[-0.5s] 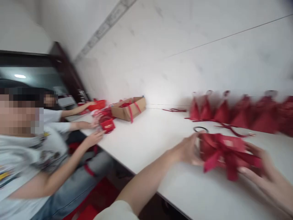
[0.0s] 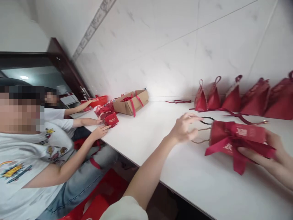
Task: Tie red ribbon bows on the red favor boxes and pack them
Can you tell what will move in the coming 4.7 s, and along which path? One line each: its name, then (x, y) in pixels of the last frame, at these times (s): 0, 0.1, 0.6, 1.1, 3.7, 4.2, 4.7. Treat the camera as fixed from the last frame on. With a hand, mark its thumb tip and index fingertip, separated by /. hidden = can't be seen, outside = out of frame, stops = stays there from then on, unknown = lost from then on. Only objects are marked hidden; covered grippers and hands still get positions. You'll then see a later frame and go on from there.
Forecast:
red favor box with cream panel, lettering and bow: (237, 141) (236, 141) (236, 143) (230, 137) hidden hidden (203, 125)
left hand: (203, 133)/(209, 122) (207, 124)/(210, 118) (232, 140)/(225, 132) (223, 133)/(216, 131) unknown

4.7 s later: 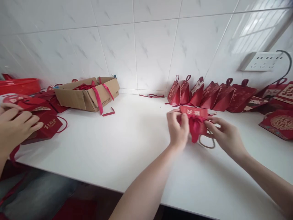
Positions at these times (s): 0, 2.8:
red favor box with cream panel, lettering and bow: (194, 121) (184, 126)
left hand: (184, 113)/(184, 116) (175, 114)/(170, 119)
right hand: (207, 120)/(207, 125) (189, 137)/(197, 117)

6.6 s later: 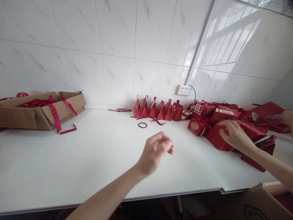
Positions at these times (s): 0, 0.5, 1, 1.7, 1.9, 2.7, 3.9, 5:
red favor box with gold emblem, bow and rope handles: (198, 126) (183, 127) (167, 127) (144, 133) (144, 142) (142, 144) stops
left hand: (170, 144)/(167, 152) (147, 140)/(143, 145) (143, 133)/(142, 132) (144, 137)/(139, 125) (141, 135)/(143, 130) (142, 133)/(138, 137) (139, 136)/(148, 141) (139, 137)/(147, 139)

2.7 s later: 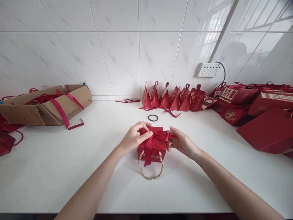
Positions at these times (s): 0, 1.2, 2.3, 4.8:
red favor box with gold emblem, bow and rope handles: (152, 145) (152, 147) (152, 146) (141, 157)
left hand: (152, 132)/(147, 136) (148, 136)/(160, 142) (149, 136)/(158, 138) (151, 140)/(143, 145)
right hand: (168, 126)/(167, 141) (161, 149)/(177, 159) (161, 155)/(173, 164) unknown

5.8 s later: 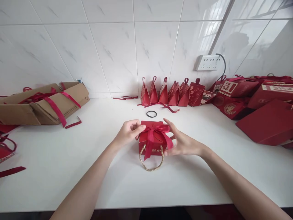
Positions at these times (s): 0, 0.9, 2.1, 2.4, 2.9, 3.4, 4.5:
red favor box with gold emblem, bow and rope handles: (152, 139) (157, 127) (153, 133) (150, 130) (149, 131) (148, 130) (154, 133)
left hand: (146, 126)/(137, 133) (155, 138)/(149, 144) (155, 139)/(145, 115) (153, 131)/(143, 117) (152, 128)/(141, 117) (152, 127)/(140, 116) (145, 125)/(142, 129)
right hand: (163, 153)/(162, 118) (160, 137)/(170, 112) (158, 144)/(161, 118) (168, 131)/(159, 126) (156, 142)/(161, 150) (155, 144)/(164, 152) (159, 141)/(166, 123)

